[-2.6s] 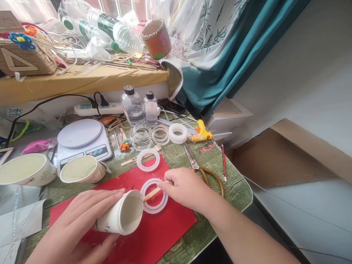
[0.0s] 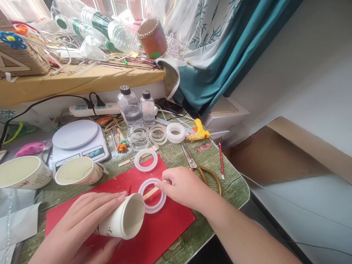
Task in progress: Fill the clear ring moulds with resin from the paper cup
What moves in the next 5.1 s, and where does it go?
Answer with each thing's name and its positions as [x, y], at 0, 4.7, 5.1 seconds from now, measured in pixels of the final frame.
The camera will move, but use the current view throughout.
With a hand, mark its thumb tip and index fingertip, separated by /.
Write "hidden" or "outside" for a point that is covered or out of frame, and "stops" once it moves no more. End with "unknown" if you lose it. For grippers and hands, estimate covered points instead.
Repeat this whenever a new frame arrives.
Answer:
wooden stir stick: [151, 193] [156, 184] [156, 182]
right hand: [155, 186]/[173, 189] [159, 174]/[176, 181] [162, 170]/[177, 180]

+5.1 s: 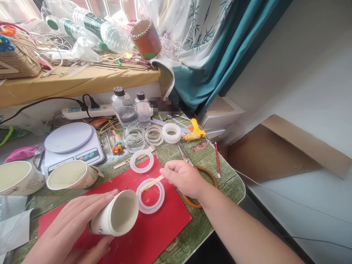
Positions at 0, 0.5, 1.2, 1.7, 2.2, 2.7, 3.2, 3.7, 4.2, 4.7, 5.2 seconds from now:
white paper cup: [115, 215] [114, 214] [113, 212] [113, 212] [111, 210] stops
wooden stir stick: [152, 183] [152, 183] [152, 175] stops
right hand: [158, 172]/[173, 180] [155, 174]/[172, 181] [159, 165]/[167, 179] [159, 164]/[167, 178] [156, 166]/[164, 180] stops

